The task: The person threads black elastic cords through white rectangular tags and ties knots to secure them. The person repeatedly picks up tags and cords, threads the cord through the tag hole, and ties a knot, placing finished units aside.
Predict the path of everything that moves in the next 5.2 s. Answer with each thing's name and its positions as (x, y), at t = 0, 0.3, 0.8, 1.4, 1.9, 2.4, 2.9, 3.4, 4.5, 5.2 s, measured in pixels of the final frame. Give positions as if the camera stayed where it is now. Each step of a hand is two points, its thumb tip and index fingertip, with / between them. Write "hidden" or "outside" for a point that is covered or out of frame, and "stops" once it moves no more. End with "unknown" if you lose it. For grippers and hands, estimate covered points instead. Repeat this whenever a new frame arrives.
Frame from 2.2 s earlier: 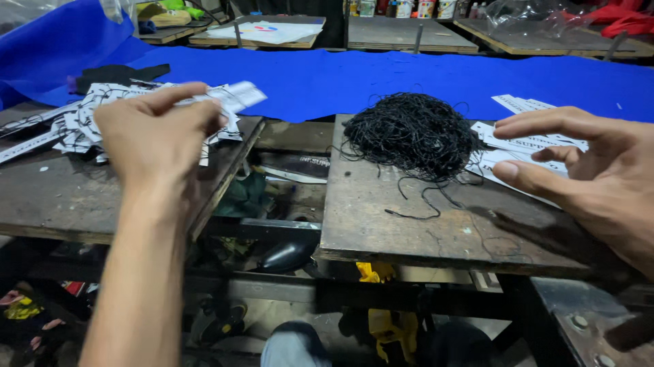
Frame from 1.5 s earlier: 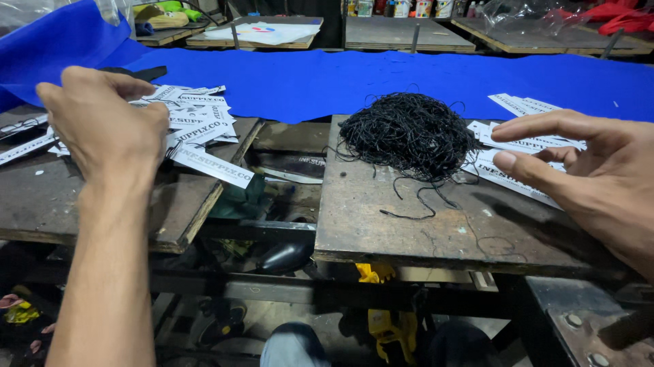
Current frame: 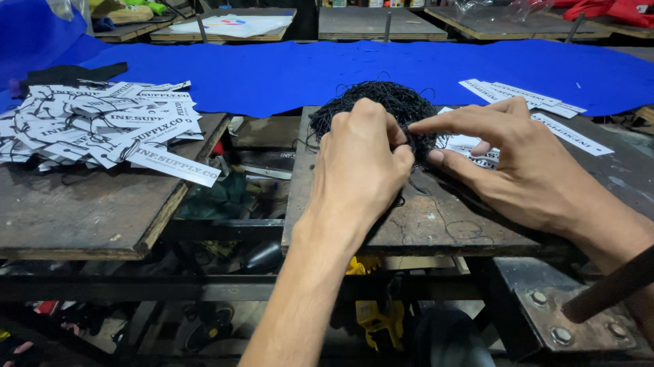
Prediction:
black elastic cord: hidden hidden hidden hidden (413, 130) (410, 120) (395, 128) (413, 113) (402, 160) (425, 145)
left hand: (396, 148)/(398, 154) (422, 141)/(418, 155) (429, 134)/(419, 154) (408, 126)/(403, 145) (402, 125)/(398, 142) (371, 113)/(372, 132) (384, 115)/(386, 132) (399, 102)/(416, 149) (362, 107)/(372, 112) (435, 100)/(436, 157)
right hand: (437, 160)/(412, 130) (438, 154)/(424, 135) (440, 145)/(435, 152) (447, 142)/(442, 142) (421, 129)/(420, 134) (453, 116)/(450, 113) (389, 143)/(384, 126) (432, 102)/(424, 116) (456, 202)/(448, 212) (434, 130)/(433, 143)

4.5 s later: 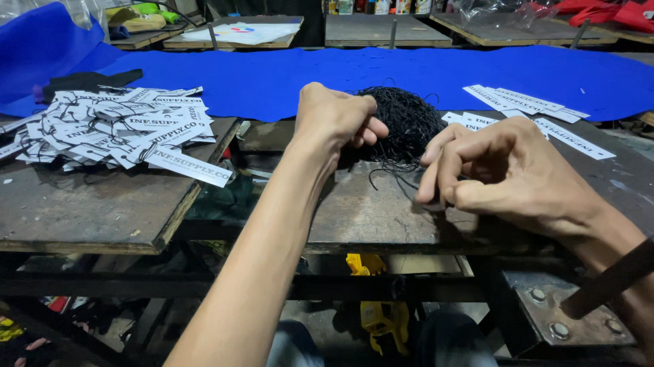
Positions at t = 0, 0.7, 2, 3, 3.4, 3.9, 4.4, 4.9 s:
white printed tag: (464, 161) (464, 161) (464, 161) (464, 161) (474, 162) (488, 156) (495, 141) (476, 160)
black elastic cord: (407, 163) (428, 148) (375, 181) (419, 195) (406, 190) (409, 188) (407, 187) (377, 209)
left hand: (368, 113)/(378, 118) (437, 106)/(438, 160) (387, 139)/(382, 131) (421, 186)/(427, 175) (413, 168)/(417, 164) (416, 163)/(423, 161) (418, 161)/(422, 161) (401, 151)/(402, 140)
right hand: (458, 203)/(450, 212) (437, 134)/(436, 146) (453, 205)/(451, 216) (464, 156)/(467, 139) (468, 164)/(473, 163) (479, 152)/(481, 145) (487, 135)/(492, 134) (463, 154)/(462, 147)

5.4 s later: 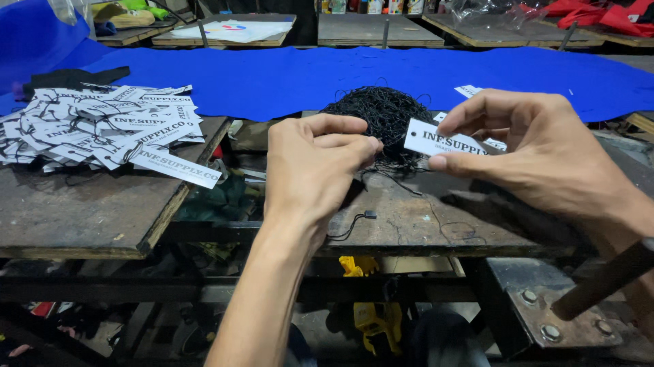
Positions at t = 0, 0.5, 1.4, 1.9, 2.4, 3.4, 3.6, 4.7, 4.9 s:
white printed tag: (455, 145) (434, 147) (423, 139) (427, 134) (435, 127) (426, 117) (431, 116) (411, 164) (410, 172)
black elastic cord: (354, 220) (354, 220) (354, 221) (359, 123) (368, 161) (371, 145) (373, 144) (349, 174) (351, 177)
left hand: (381, 142)/(373, 133) (389, 144)/(387, 129) (380, 122)/(383, 118) (356, 61)/(360, 53) (380, 121)/(375, 128) (368, 176)/(367, 178) (369, 178)/(368, 178) (355, 156)/(358, 159) (353, 161)/(354, 161)
right hand: (432, 167)/(437, 139) (415, 166)/(409, 140) (425, 169)/(426, 130) (428, 161)/(432, 127) (432, 152)/(434, 122) (435, 140)/(432, 119) (439, 139)/(438, 114) (423, 187)/(412, 153) (423, 189)/(412, 158)

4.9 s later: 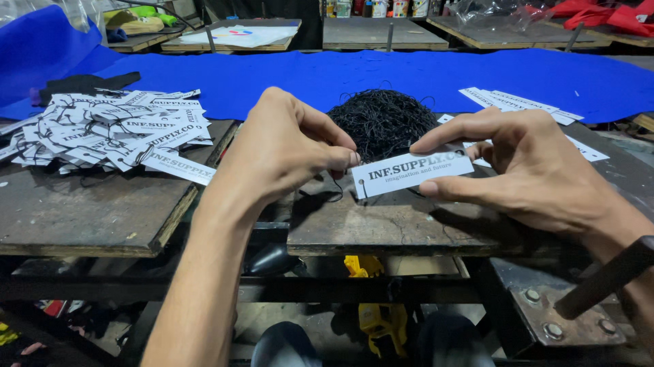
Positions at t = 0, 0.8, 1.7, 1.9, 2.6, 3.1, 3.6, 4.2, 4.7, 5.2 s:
white printed tag: (413, 172) (416, 137) (410, 173) (408, 172) (405, 143) (402, 142) (261, 126) (113, 110) (134, 116) (134, 116)
black elastic cord: (356, 177) (375, 144) (359, 181) (359, 178) (366, 136) (360, 137) (226, 125) hidden hidden hidden
pile of white strung tags: (113, 131) (113, 131) (113, 131) (113, 131) (113, 131) (113, 131) (113, 131) (113, 131) (100, 131) (104, 125)
left hand: (357, 162)/(359, 162) (386, 161)/(382, 165) (362, 164)/(362, 151) (358, 155)/(362, 158) (387, 143)/(348, 135) (367, 137)/(356, 134) (241, 128)/(227, 103) (99, 115)/(68, 83) (196, 156)/(181, 127) (183, 132)/(154, 103)
right hand: (426, 190)/(416, 159) (423, 155)/(426, 128) (418, 189)/(410, 166) (412, 190)/(410, 160) (413, 170)/(418, 140) (414, 168)/(409, 135) (416, 162)/(418, 128) (420, 163)/(421, 140) stops

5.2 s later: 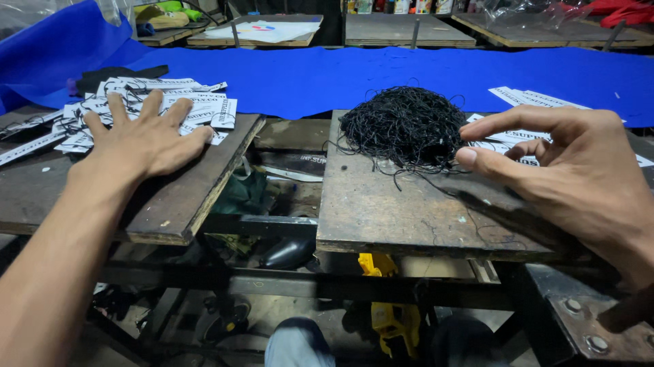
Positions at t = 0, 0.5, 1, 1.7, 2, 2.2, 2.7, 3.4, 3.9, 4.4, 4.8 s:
pile of white strung tags: (143, 114) (131, 110) (127, 111) (135, 110) stops
left hand: (213, 124)/(186, 95) (206, 118)/(173, 93) (190, 113)/(162, 86) (189, 106)/(154, 80) (191, 102)/(155, 72) (205, 94)/(172, 69) (336, 104)/(314, 82) (390, 135)/(402, 115) (403, 141)/(415, 124) (414, 149)/(420, 127) (391, 151)/(400, 131)
right hand: (462, 159)/(461, 138) (465, 154)/(463, 135) (465, 153)/(465, 136) (466, 154)/(466, 140) (466, 153)/(466, 140) (467, 155)/(467, 139) (469, 153)/(464, 139) (463, 152)/(465, 151) (451, 154)/(444, 151) (435, 149)/(431, 144) (464, 144)/(457, 143)

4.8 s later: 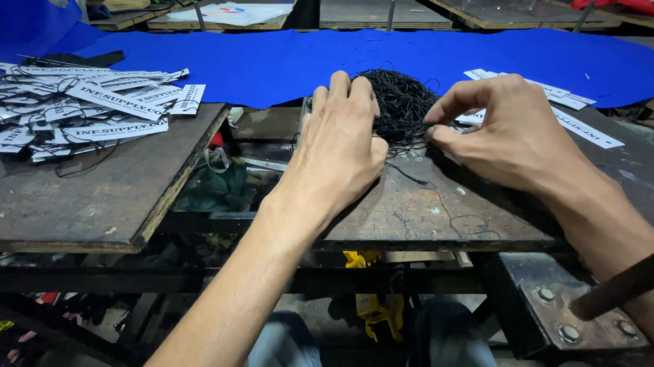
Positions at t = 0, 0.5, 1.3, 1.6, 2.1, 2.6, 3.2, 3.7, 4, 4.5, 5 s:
black elastic cord: hidden hidden hidden hidden hidden hidden (376, 141) (371, 144) (364, 146) (353, 147) (345, 149)
left hand: (361, 141)/(370, 120) (386, 133)/(377, 129) (370, 125)/(380, 108) (379, 124)/(383, 106) (364, 116)/(371, 101) (411, 109)/(394, 116) (378, 118)/(367, 127) (382, 103)/(384, 114) (356, 102)/(357, 117) (346, 140)/(340, 140) (320, 147)/(329, 136)
right hand: (436, 132)/(429, 131) (412, 117)/(404, 116) (401, 113)/(400, 124) (415, 105)/(416, 114) (412, 110)/(408, 105) (411, 99)/(409, 99) (462, 102)/(458, 106) (474, 121)/(474, 123) (459, 130)/(461, 137) (483, 135)/(478, 142) (483, 138)/(480, 150)

